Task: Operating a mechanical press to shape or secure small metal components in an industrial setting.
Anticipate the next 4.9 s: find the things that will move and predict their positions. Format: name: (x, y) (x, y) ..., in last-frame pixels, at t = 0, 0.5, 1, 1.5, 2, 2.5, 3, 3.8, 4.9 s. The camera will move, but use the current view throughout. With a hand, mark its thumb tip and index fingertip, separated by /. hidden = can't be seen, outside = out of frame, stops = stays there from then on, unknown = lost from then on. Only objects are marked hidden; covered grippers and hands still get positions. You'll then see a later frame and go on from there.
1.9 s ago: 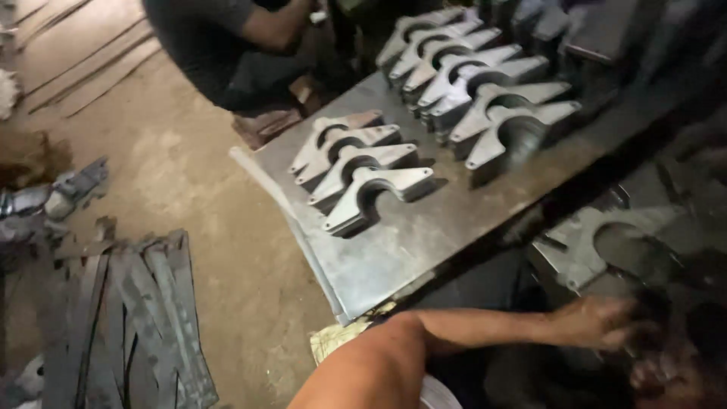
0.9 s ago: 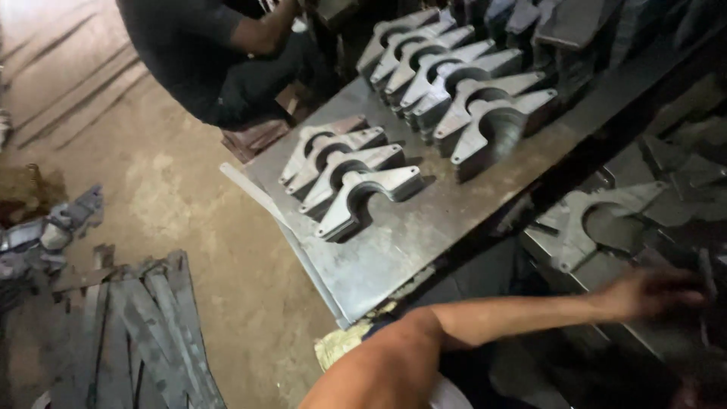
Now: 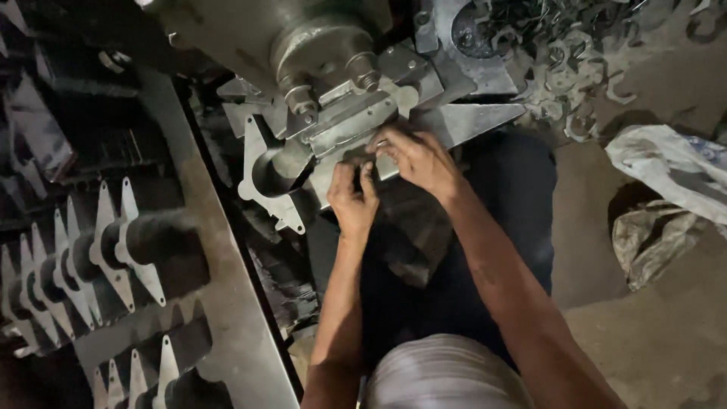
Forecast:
winged metal plate with U-shaped cutout: (369, 145) (380, 131) (375, 80) (356, 92) (353, 87) (363, 89) hidden hidden hidden
winged metal plate with U-shaped cutout: (252, 184) (252, 184) (252, 184) (252, 184) (252, 184) (252, 184) (253, 159) (307, 149) (367, 132)
left hand: (364, 164)/(362, 161) (381, 164)/(373, 158) (377, 114)/(368, 95) (342, 134)/(333, 134) (343, 129)/(334, 134) (290, 157)/(269, 140) (278, 159)/(268, 162) (337, 168)/(339, 171) (358, 154)/(351, 144)
right hand: (391, 142)/(375, 140) (393, 125)/(384, 96) (410, 122)/(412, 90) (403, 105)/(395, 94) (400, 102)/(396, 93) (391, 100)/(393, 95) (526, 68)/(499, 91) (357, 139)/(362, 147) (397, 146)/(385, 152)

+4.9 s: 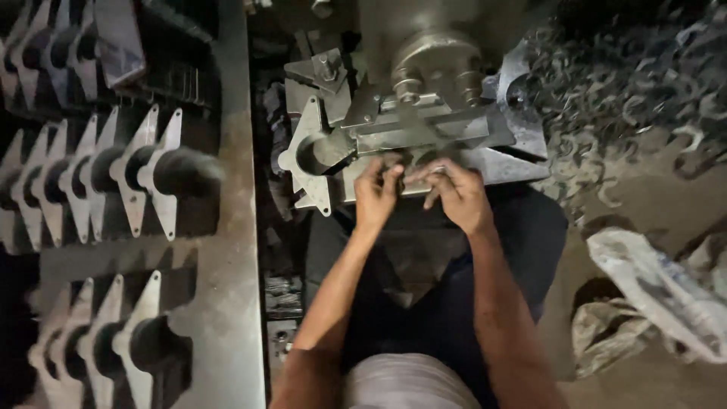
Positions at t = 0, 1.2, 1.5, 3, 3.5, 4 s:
winged metal plate with U-shaped cutout: (429, 145) (464, 133) (456, 103) (406, 122) hidden hidden
winged metal plate with U-shaped cutout: (293, 157) (293, 157) (293, 157) (293, 157) (308, 163) (374, 143)
left hand: (400, 167)/(397, 156) (425, 169)/(442, 141) (422, 136)/(419, 110) (323, 173)/(298, 143) (306, 154)/(293, 158) (372, 145)/(378, 163)
right hand: (443, 168)/(429, 171) (450, 144)/(465, 128) (446, 144)/(461, 122) (436, 139)/(444, 124) (568, 121)/(528, 137) (406, 167)/(401, 189)

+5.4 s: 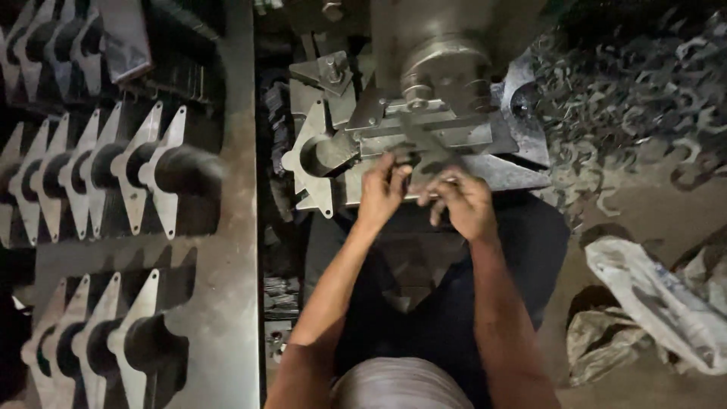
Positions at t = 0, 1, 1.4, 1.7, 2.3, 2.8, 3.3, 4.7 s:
winged metal plate with U-shaped cutout: (429, 148) (468, 140) (437, 116) (432, 111) (424, 130) hidden hidden hidden
winged metal plate with U-shaped cutout: (296, 159) (296, 159) (296, 159) (296, 159) (296, 159) (309, 169) (384, 152) (427, 148)
left hand: (407, 168)/(409, 156) (433, 151)/(446, 130) (389, 162)/(371, 139) (385, 152)/(380, 149) (354, 164)/(329, 145) (321, 155)/(301, 167) (383, 167)/(382, 180) (399, 167)/(396, 158)
right hand: (448, 176)/(436, 182) (463, 146)/(476, 132) (447, 151)/(452, 135) (453, 144)/(456, 131) (444, 149)/(451, 149) (538, 158)/(500, 167) (409, 174)/(409, 190) (441, 184)/(434, 183)

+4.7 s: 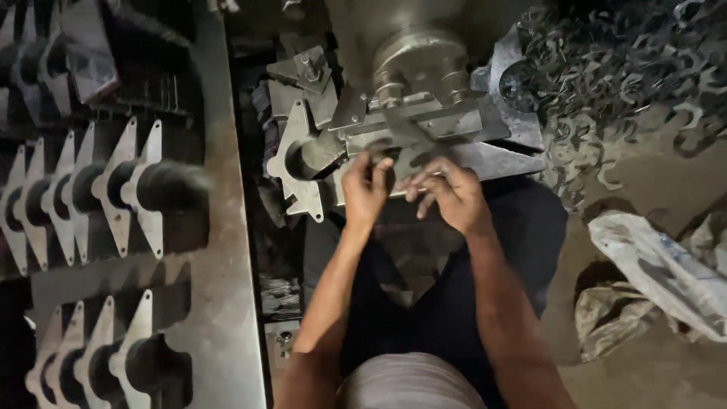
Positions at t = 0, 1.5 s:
winged metal plate with U-shaped cutout: (413, 140) (423, 107)
left hand: (389, 162)/(384, 153) (398, 138)/(387, 116)
right hand: (431, 175)/(424, 175) (439, 149)/(457, 125)

